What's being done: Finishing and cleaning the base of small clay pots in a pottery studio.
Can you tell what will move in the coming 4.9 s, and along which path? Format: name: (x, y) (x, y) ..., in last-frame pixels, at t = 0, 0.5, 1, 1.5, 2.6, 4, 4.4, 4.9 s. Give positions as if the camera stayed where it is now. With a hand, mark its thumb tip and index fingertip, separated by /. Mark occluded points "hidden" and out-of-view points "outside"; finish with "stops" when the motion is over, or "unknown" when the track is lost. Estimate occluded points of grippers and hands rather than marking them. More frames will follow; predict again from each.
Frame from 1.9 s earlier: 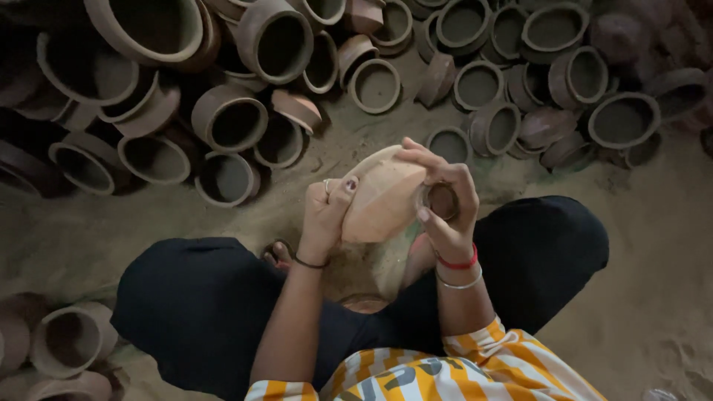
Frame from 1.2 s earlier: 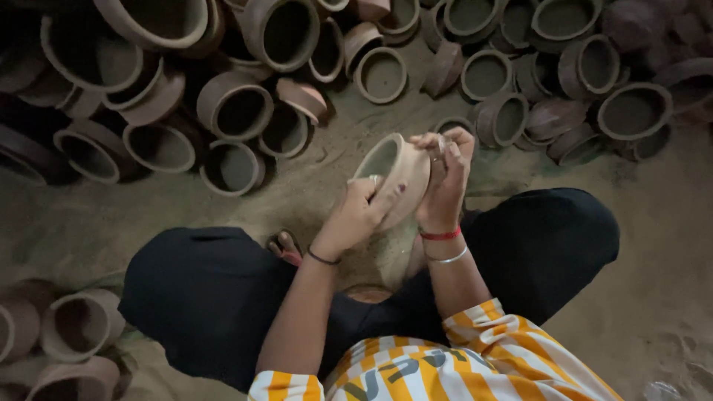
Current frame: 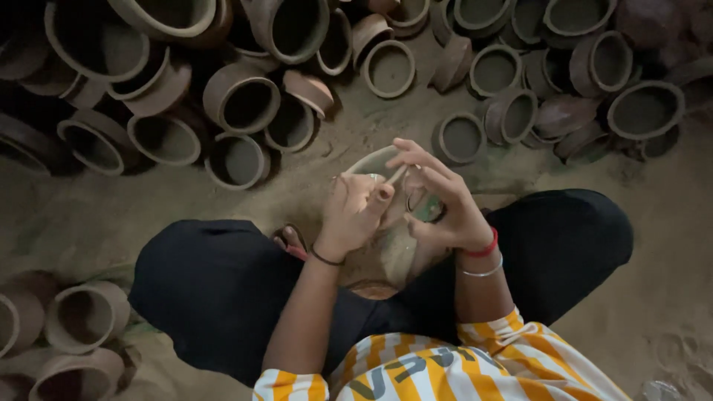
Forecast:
small tan clay pot: (381, 184) (385, 187) (389, 187) (408, 177) (392, 182) (398, 190) (421, 202) (435, 179)
metal ring scraper: (426, 204) (426, 198) (415, 194) hidden (443, 188) (449, 215) (465, 169) (500, 171)
left hand: (391, 187)/(368, 205) (392, 186)/(387, 194) (411, 197)/(381, 203) (421, 209)/(395, 212) (392, 186)/(395, 180) (392, 183)/(376, 213) (413, 212)/(377, 213) (425, 226)/(412, 192)
right hand: (406, 225)/(409, 173) (408, 218)/(404, 193) (384, 190)/(399, 162) (408, 182)/(442, 143) (423, 193)/(433, 167) (436, 241)/(433, 209) (476, 170)/(462, 157) (509, 165)/(500, 148)

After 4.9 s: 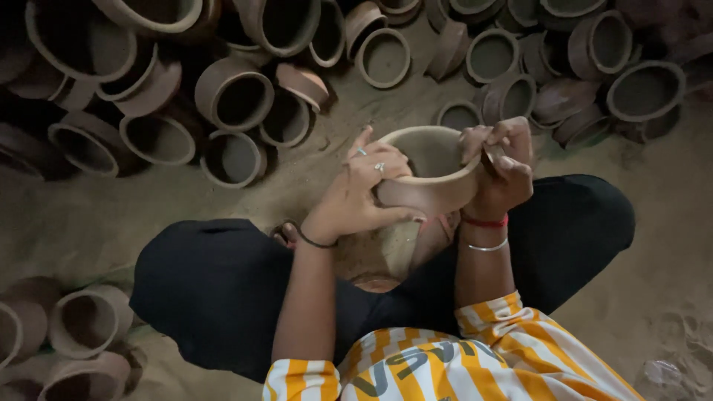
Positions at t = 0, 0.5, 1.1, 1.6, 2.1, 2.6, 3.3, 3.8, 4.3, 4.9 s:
small tan clay pot: (428, 170) (381, 170) (379, 172) (385, 179) (390, 181) (393, 188) (387, 178) (416, 189) (424, 188) (420, 194)
metal ring scraper: (494, 159) (429, 215) (427, 211) (447, 207) (443, 210) (451, 216) (433, 201) (462, 164) (499, 159) (493, 161)
left hand: (420, 219)/(405, 185) (373, 161)/(365, 192) (372, 159)/(369, 190) (359, 161)/(351, 195) (370, 166)/(364, 196) (361, 169)/(354, 193) (374, 165)/(364, 190) (408, 196)/(394, 199) (394, 207)/(400, 196) (399, 240)/(398, 216)
right hand: (502, 154)/(492, 136) (416, 230)/(412, 209) (407, 223)/(414, 165) (429, 226)/(448, 159) (428, 231)/(418, 181) (441, 235)/(436, 206) (418, 215)/(424, 163) (474, 151)/(463, 142) (527, 144)/(489, 144) (519, 142)/(480, 140)

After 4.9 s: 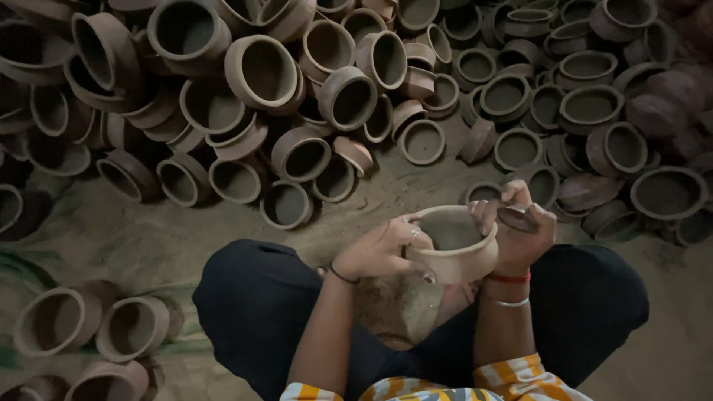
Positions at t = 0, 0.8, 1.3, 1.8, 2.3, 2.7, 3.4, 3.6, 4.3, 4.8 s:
small tan clay pot: (451, 243) (440, 234) (431, 227) (421, 203) (445, 203) (451, 213) (403, 219) (408, 222) (425, 227) (420, 229)
metal ring scraper: (517, 219) (492, 207) (498, 229) (564, 222) hidden hidden (435, 240) (436, 237) (459, 215) (445, 241)
left hand: (430, 282)/(431, 261) (441, 237)/(414, 241) (437, 214)/(416, 216) (428, 216)/(417, 193) (426, 203)/(423, 218) (427, 213)/(414, 231) (412, 214)/(414, 209) (416, 223)/(418, 204) (410, 207)/(405, 232) (419, 224)/(413, 231)
right hand: (539, 204)/(505, 202) (511, 192)/(489, 188) (529, 211)/(495, 197) (601, 223)/(558, 200) (474, 184)/(449, 171) (491, 180)/(466, 165) (416, 243)/(426, 224) (415, 234)/(423, 218) (464, 233)/(467, 216) (428, 237)/(437, 225)

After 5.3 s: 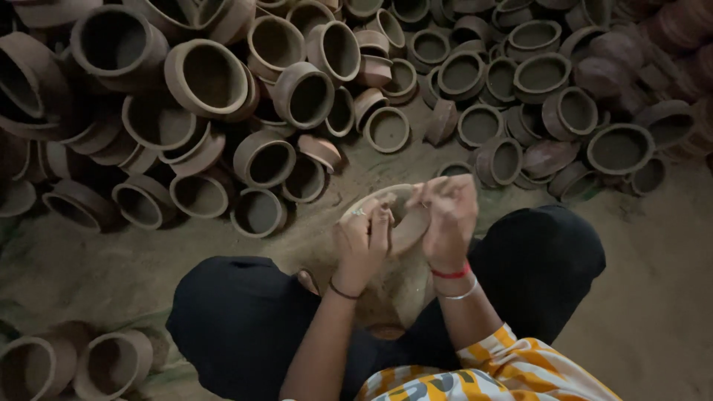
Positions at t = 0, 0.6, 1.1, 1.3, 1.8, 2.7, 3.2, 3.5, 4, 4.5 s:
metal ring scraper: (441, 205) (466, 185) (430, 199) (437, 201) (438, 204) (423, 205) (456, 182) (455, 190) (454, 205) (452, 221)
left hand: (384, 207)/(390, 220) (380, 202)/(390, 213) (397, 216)/(399, 220) (402, 217)/(403, 220) (374, 207)/(363, 232) (389, 215)/(377, 236) (385, 213)/(369, 242) (388, 227)/(374, 250) (420, 241)/(385, 246) (406, 225)/(372, 247)
right hand: (436, 203)/(437, 199) (483, 166)/(461, 167) (431, 192)/(432, 189) (440, 193)/(438, 191) (448, 202)/(445, 196) (421, 204)/(428, 197) (468, 171)/(460, 173) (421, 201)/(416, 196) (466, 185)/(454, 184) (445, 228)/(446, 217)

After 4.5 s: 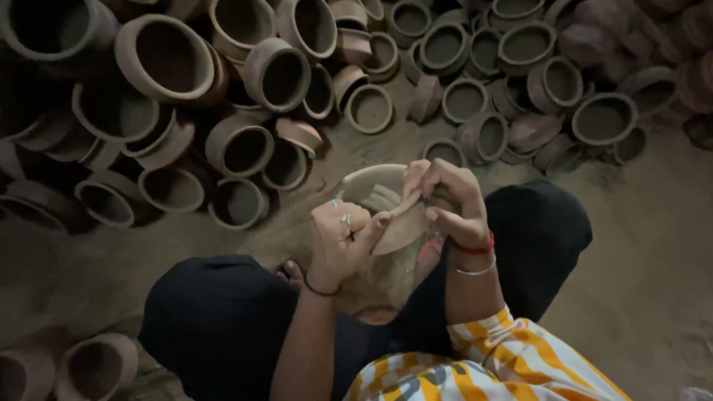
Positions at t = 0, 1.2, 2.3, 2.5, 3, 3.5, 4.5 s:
small tan clay pot: (382, 207) (252, 285) (239, 261) (238, 273) (238, 274) (244, 267) (394, 142)
left hand: (388, 213)/(355, 237) (251, 359)/(255, 361) (195, 360)/(168, 332) (218, 316)/(179, 322) (201, 312)/(214, 331) (210, 298)/(174, 314) (347, 128)/(343, 134)
right hand: (428, 215)/(429, 203) (318, 273)/(292, 263) (293, 258)/(274, 244) (294, 263)/(278, 250) (296, 267)/(279, 254) (298, 265)/(282, 252) (427, 176)/(425, 154)

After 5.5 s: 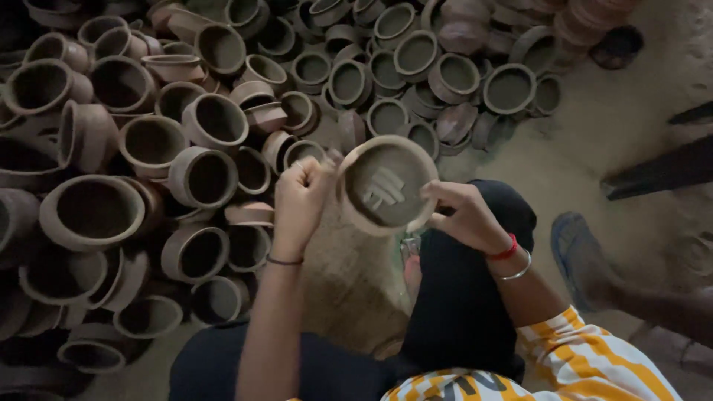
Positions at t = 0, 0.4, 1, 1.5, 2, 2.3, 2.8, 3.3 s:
small tan clay pot: (388, 186) (374, 201) (375, 204) (366, 231) (406, 227) (477, 218) (629, 174) outside
left hand: (332, 157)/(316, 190) (354, 191)/(329, 185) (315, 163)/(327, 166) (347, 205)/(335, 209) (342, 172)/(349, 204) (458, 186)/(464, 170) (342, 204)/(342, 191) (306, 228)/(304, 214)
right hand: (422, 222)/(423, 198) (415, 228)/(409, 204) (412, 236)/(407, 214) (412, 249)/(404, 227) (442, 257)/(446, 234) (501, 260)/(502, 244) (596, 229)/(618, 223) (603, 219)/(657, 203)

